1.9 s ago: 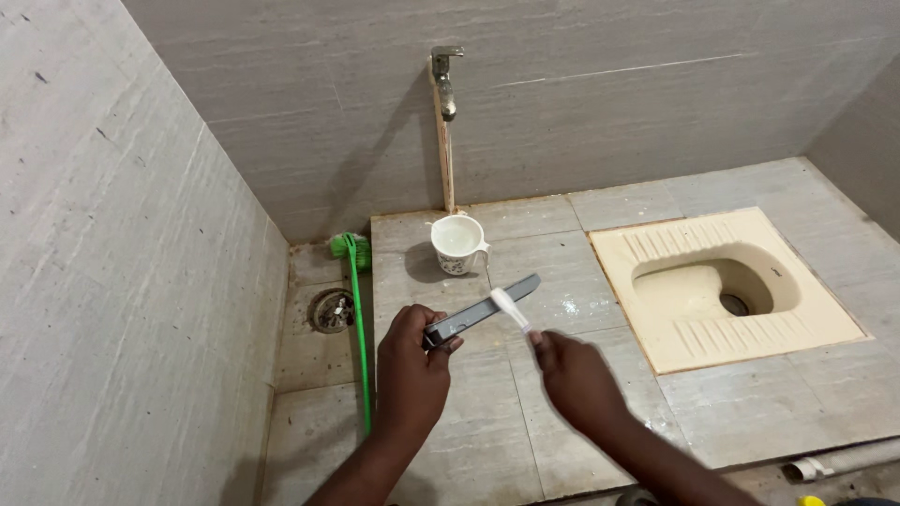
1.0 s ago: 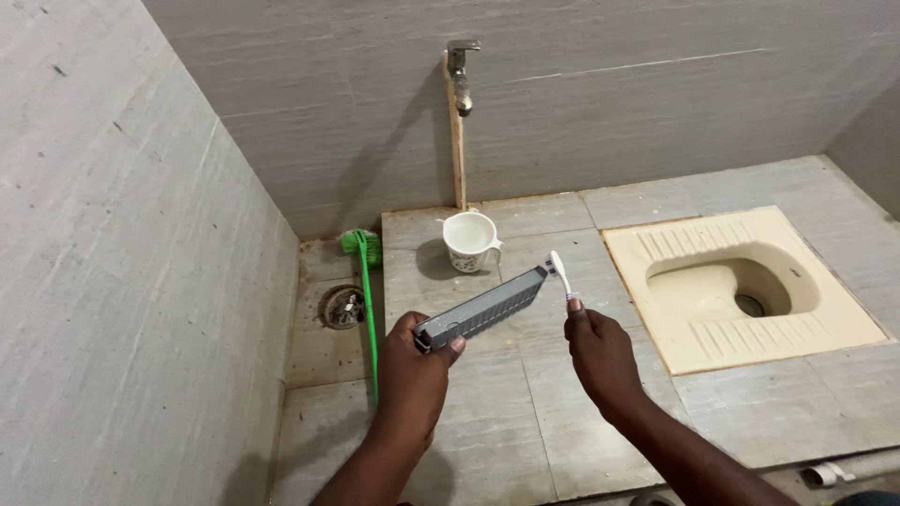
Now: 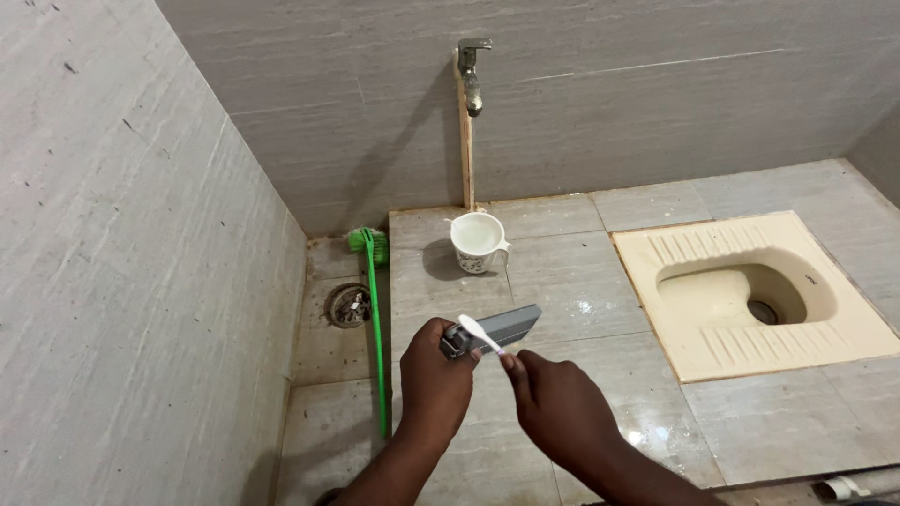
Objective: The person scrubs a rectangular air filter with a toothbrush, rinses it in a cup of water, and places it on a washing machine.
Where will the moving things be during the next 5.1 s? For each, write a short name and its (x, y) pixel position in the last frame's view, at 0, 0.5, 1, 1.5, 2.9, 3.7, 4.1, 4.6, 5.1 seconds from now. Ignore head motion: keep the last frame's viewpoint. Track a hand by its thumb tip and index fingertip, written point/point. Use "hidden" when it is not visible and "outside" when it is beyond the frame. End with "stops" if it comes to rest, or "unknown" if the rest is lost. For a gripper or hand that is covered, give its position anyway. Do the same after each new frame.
gray rectangular filter: (495, 330) (492, 331) (489, 324) (492, 345) (524, 316) (518, 307) (511, 314) (449, 268) (442, 248)
white and purple toothbrush: (489, 342) (552, 319) (550, 312) (496, 328) (539, 297) (566, 297) (546, 309) (542, 276) (534, 82)
left hand: (478, 349)/(464, 342) (477, 351)/(464, 344) (473, 343)/(462, 339) (487, 348)/(474, 337) (495, 330)/(502, 329) (483, 323)/(487, 325) (482, 327)/(486, 326) (438, 281)/(419, 260) (440, 260)/(430, 256)
right hand: (508, 357)/(526, 396) (564, 337)/(573, 371) (561, 327)/(572, 363) (510, 339)/(521, 372) (547, 312)/(568, 360) (569, 311)/(581, 358) (548, 316)/(562, 360) (529, 294)/(553, 317) (522, 106)/(522, 107)

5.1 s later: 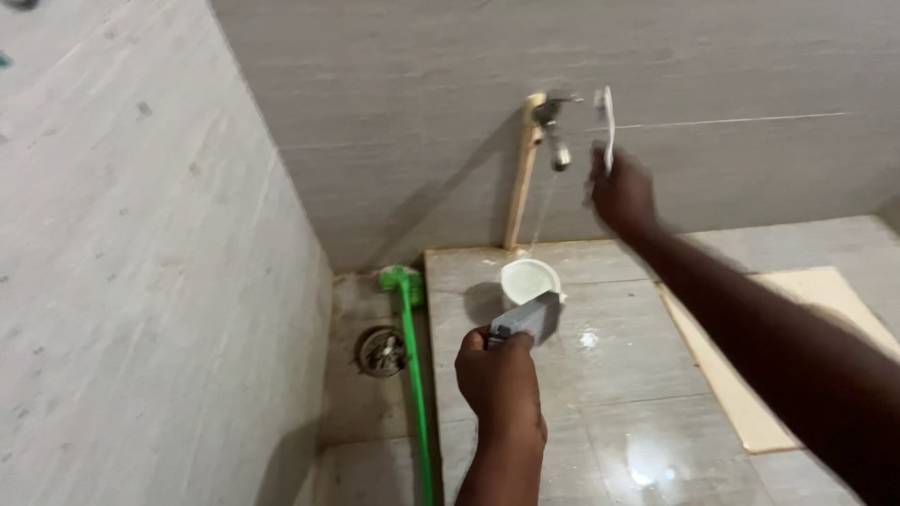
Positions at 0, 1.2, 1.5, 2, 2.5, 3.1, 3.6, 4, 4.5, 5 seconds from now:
gray rectangular filter: (526, 322) (450, 327) (463, 327) (559, 367) (615, 495) (560, 485) (572, 475) (572, 489) (580, 493) (588, 499)
white and purple toothbrush: (610, 138) (535, 306) (545, 366) outside outside (765, 478) (746, 493) (621, 500) (594, 505) outside
white plastic mug: (529, 284) (542, 291) (554, 344) outside outside stops
left hand: (526, 337)/(509, 328) (463, 342)/(449, 337) (471, 336)/(453, 323) (558, 365)/(540, 356) (624, 498)/(601, 483) (552, 475)/(526, 473) (575, 484)/(547, 463) (579, 501)/(553, 456) outside/(565, 465) outside/(573, 469)
right hand: (597, 161)/(593, 161) (544, 321)/(544, 312) (553, 380)/(553, 369) outside outside outside/(791, 500) outside/(769, 502) outside outside outside

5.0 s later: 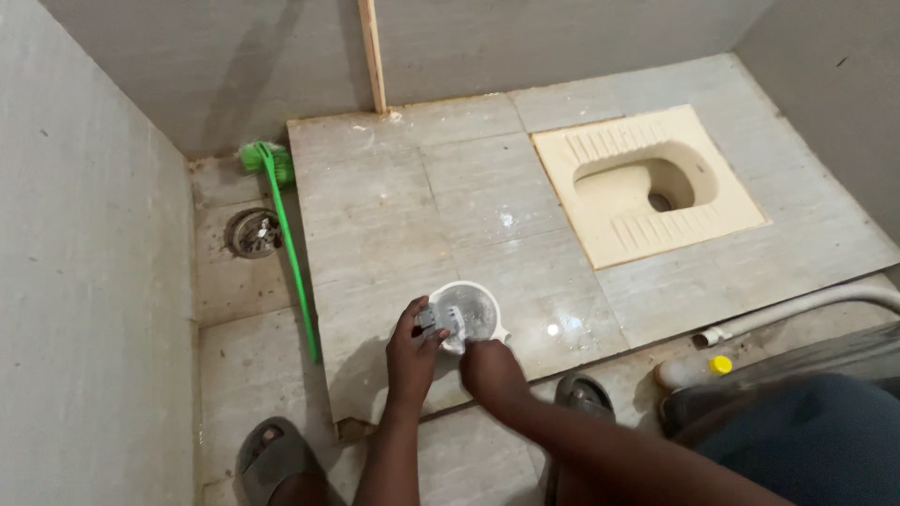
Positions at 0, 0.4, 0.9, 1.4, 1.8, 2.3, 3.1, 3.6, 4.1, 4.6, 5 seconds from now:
gray rectangular filter: (439, 319) (444, 319) (440, 323) (442, 317) (436, 311) (438, 313) (453, 321) stops
white and purple toothbrush: (461, 332) (479, 336) (458, 335) (470, 336) (454, 322) (454, 319) (465, 347) (484, 329) (491, 339) (491, 339) (478, 331)
left hand: (445, 331)/(426, 298) (443, 325)/(425, 295) (431, 319)/(423, 302) (435, 313)/(424, 293) (435, 311)/(424, 293) (437, 312)/(428, 293) (449, 317)/(440, 300) (454, 314)/(445, 298) stops
right hand: (465, 352)/(468, 361) (471, 354)/(468, 355) (466, 361)/(466, 365) (470, 353)/(464, 352) (469, 354)/(466, 357) (472, 348)/(471, 351) (481, 353)/(479, 359) (483, 350)/(481, 353) (490, 358)/(487, 362) (490, 354)/(486, 351) (485, 352)/(482, 348)

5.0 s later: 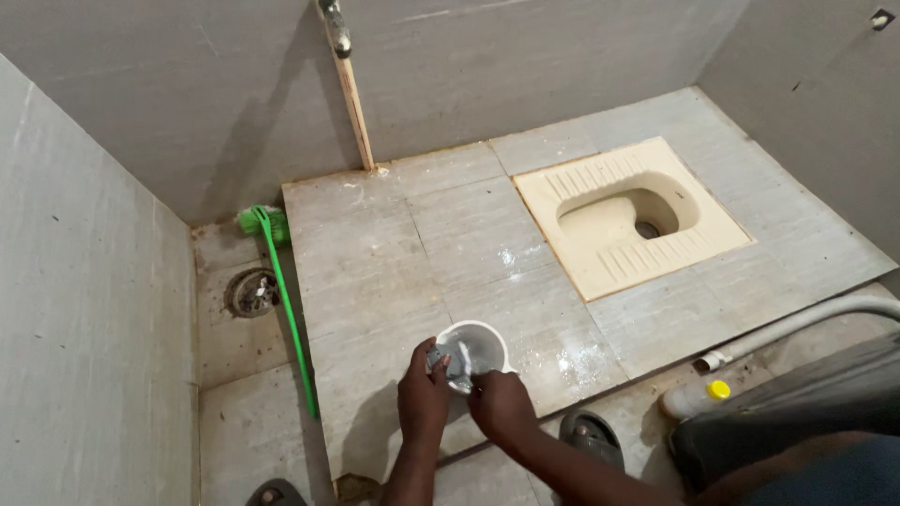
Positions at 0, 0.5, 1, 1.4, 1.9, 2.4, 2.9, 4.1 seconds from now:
right hand: (474, 391)/(472, 387) (481, 392)/(476, 394) (476, 401)/(481, 403) (477, 392)/(477, 398) (484, 395)/(485, 401) (487, 395)/(490, 395) (482, 391)/(481, 375) (476, 387)/(479, 374)

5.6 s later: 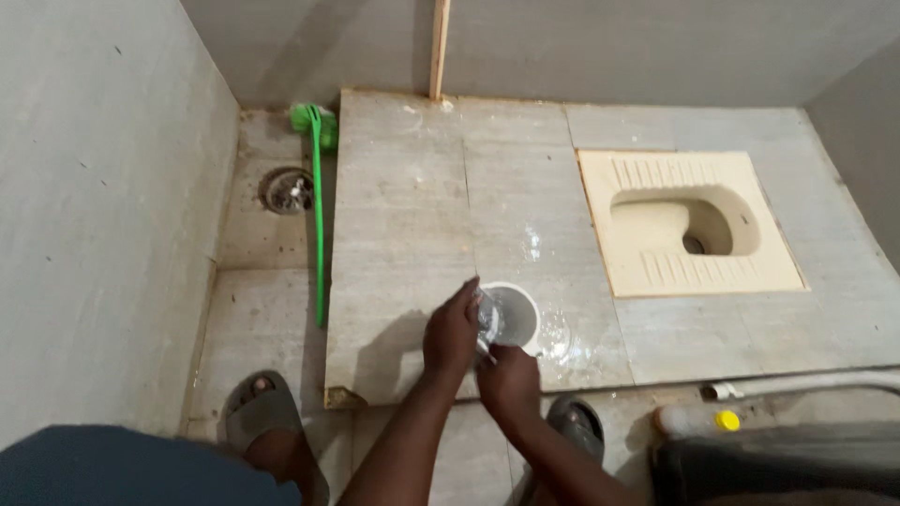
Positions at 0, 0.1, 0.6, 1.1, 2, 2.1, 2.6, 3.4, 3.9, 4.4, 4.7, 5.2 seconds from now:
gray rectangular filter: (484, 312) (481, 301) (483, 300) (483, 301) (492, 313) (496, 316) (490, 310) (495, 316) (478, 282) (509, 278) (518, 285) (529, 278)
white and purple toothbrush: (487, 349) (480, 323) (488, 317) (485, 320) (498, 336) (520, 340) (493, 339) (565, 295) (620, 257) (629, 225) (589, 235) (571, 256)
left hand: (475, 296)/(475, 275) (474, 297)/(473, 278) (478, 295)/(477, 273) (477, 296)/(477, 274) (481, 300)/(479, 278) (482, 301)/(480, 280) (482, 300)/(481, 280) (496, 316)/(492, 281) (440, 258)/(432, 233) (465, 294)/(479, 293) (479, 301)/(493, 299) (488, 297)/(496, 289)
right hand: (485, 355)/(487, 350) (486, 351)/(489, 350) (486, 347)/(490, 340) (489, 348)/(494, 354) (501, 345)/(504, 334) (504, 356)/(509, 361) (478, 359)/(484, 354) (568, 301)/(561, 301) (625, 288)/(629, 271) (634, 255)/(648, 236) (608, 265)/(596, 257) (548, 280)/(573, 272)

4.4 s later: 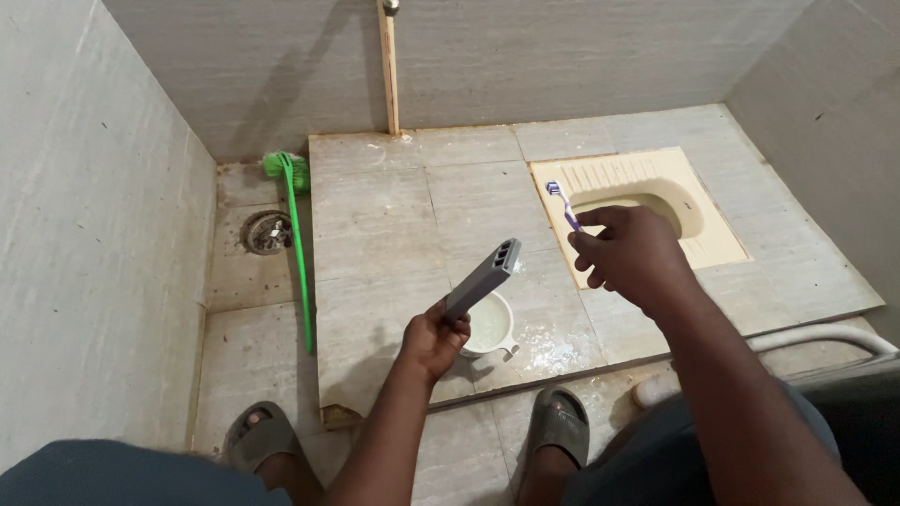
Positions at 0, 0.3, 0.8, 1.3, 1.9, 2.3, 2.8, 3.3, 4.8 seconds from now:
gray rectangular filter: (481, 281) (490, 287) (498, 277) (475, 299) (468, 305) (463, 310) (457, 315) (458, 321) (456, 311)
white and purple toothbrush: (568, 214) (539, 228) (530, 251) (526, 262) (496, 329) (481, 336) (474, 346) (478, 352) (466, 326)
left hand: (442, 301)/(455, 298) (456, 306)/(469, 303) (464, 301)/(471, 294) (476, 290)/(476, 291) (478, 296)/(458, 264) (469, 314)/(457, 278) (461, 322)/(452, 286) stops
right hand: (574, 237)/(586, 222) (558, 251)/(549, 247) (511, 274)/(534, 265) (512, 282)/(531, 285) (512, 341)/(508, 341) (484, 346)/(483, 341) (475, 372)/(472, 360) stops

